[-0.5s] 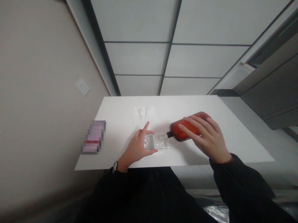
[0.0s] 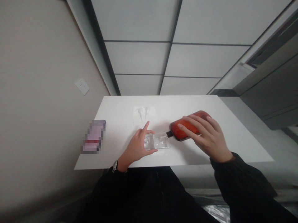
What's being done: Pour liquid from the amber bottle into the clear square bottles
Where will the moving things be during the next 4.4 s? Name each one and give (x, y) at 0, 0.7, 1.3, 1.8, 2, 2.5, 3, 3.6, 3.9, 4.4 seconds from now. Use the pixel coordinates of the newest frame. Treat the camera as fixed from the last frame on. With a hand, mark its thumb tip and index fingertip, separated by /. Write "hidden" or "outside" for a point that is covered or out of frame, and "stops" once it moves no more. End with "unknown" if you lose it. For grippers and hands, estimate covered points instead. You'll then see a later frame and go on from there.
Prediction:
right hand: (192, 128)/(179, 125) (192, 127)/(177, 125) (191, 127)/(174, 125) (191, 126)/(172, 126) (191, 126)/(170, 125) (189, 125)/(170, 126) (189, 125)/(169, 126) (190, 125)/(169, 126) (187, 127)/(166, 127) (185, 128)/(166, 128)

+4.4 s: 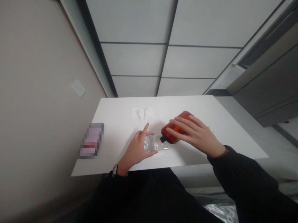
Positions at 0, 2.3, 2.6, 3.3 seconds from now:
left hand: (155, 151)/(149, 122) (149, 136)/(141, 111) (146, 137)/(138, 111) (144, 137)/(138, 111)

